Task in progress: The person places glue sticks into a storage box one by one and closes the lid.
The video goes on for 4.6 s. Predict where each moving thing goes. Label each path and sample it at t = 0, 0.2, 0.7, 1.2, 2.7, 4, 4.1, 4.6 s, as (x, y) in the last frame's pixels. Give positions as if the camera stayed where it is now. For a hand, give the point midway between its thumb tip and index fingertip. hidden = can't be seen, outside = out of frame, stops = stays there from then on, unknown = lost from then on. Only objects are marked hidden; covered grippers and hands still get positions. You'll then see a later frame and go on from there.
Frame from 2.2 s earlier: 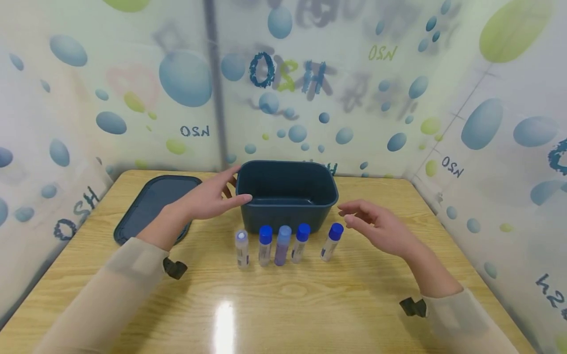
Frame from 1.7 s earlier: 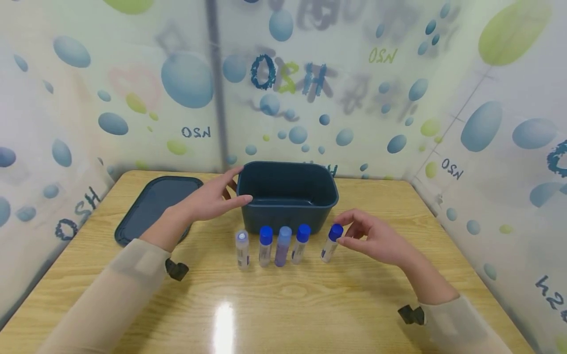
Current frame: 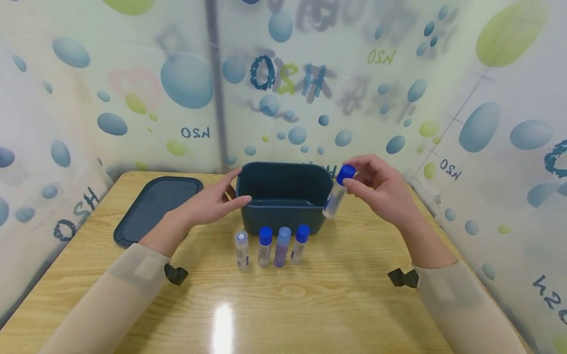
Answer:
clear glue stick with dark blue cap: (338, 192) (332, 181) (307, 171) (287, 174) (267, 187) stops
right hand: (341, 175) (334, 165) (308, 154) (285, 159) (264, 177) (260, 176) stops

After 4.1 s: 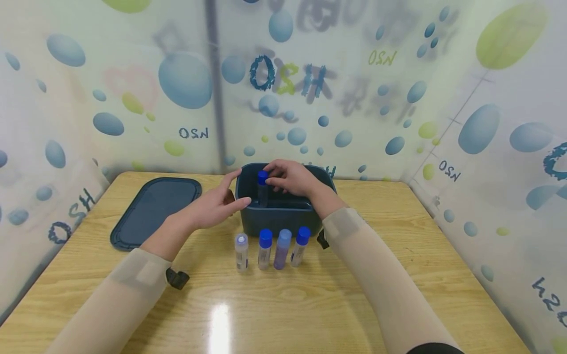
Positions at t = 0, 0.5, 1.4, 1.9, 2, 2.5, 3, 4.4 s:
clear glue stick with dark blue cap: (300, 246) (300, 246) (300, 246) (300, 246) (300, 246) (300, 246) (301, 246) (314, 235)
right hand: (260, 177) (260, 174) (281, 169) (301, 196) (303, 201) (304, 222) (297, 236) (313, 227)

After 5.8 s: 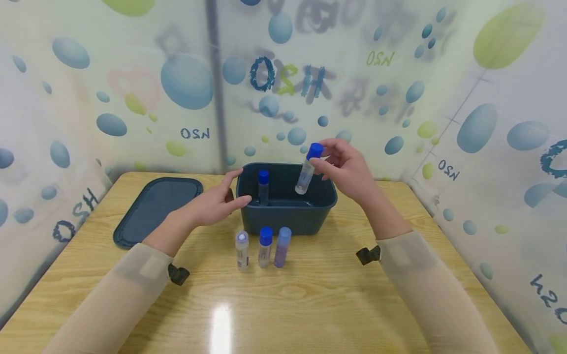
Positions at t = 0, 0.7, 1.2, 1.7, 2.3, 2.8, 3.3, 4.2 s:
clear glue stick with dark blue cap: (309, 169) (287, 173) (283, 180) (282, 187) stops
right hand: (309, 155) (284, 160) (280, 168) (278, 177) (278, 177) (280, 167) (290, 171) (290, 228)

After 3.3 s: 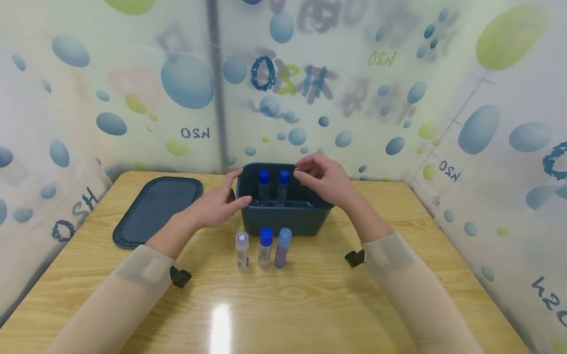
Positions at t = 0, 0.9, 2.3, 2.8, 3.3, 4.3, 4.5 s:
purple glue stick with light blue cap: (283, 248) (283, 248) (285, 247) (301, 232) (314, 199) (313, 174) (310, 176)
right hand: (291, 171) (290, 229) (282, 240) (299, 224) (315, 189) (311, 161) (308, 162)

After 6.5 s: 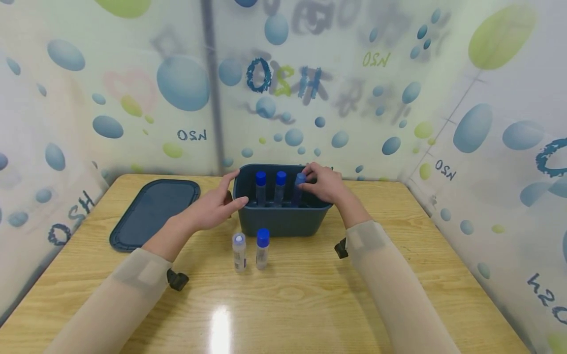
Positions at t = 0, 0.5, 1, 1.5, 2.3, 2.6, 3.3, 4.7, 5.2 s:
clear glue stick with dark blue cap: (262, 249) (262, 249) (262, 249) (262, 249) (263, 249) (264, 249) (280, 185) (262, 197) (262, 196)
right hand: (297, 180) (297, 179) (297, 171) (292, 178) (258, 240) (259, 241) (282, 175) (255, 194) (256, 193)

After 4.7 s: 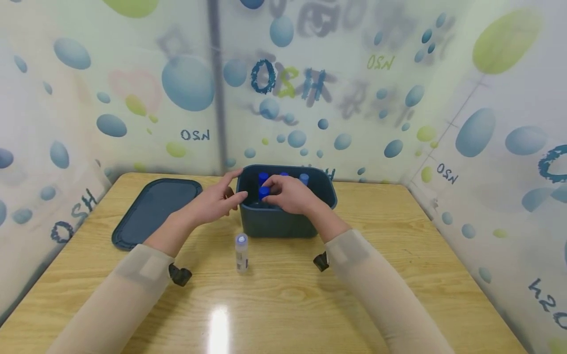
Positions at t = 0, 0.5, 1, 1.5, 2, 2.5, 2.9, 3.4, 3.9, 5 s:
clear glue stick with white cap: (242, 253) (242, 253) (242, 253) (242, 253) (242, 253) (242, 253) (242, 253) (241, 253) (244, 253) (298, 189)
right hand: (258, 195) (258, 194) (258, 193) (260, 176) (255, 191) (254, 217) (244, 237) (237, 246) (239, 246) (299, 180)

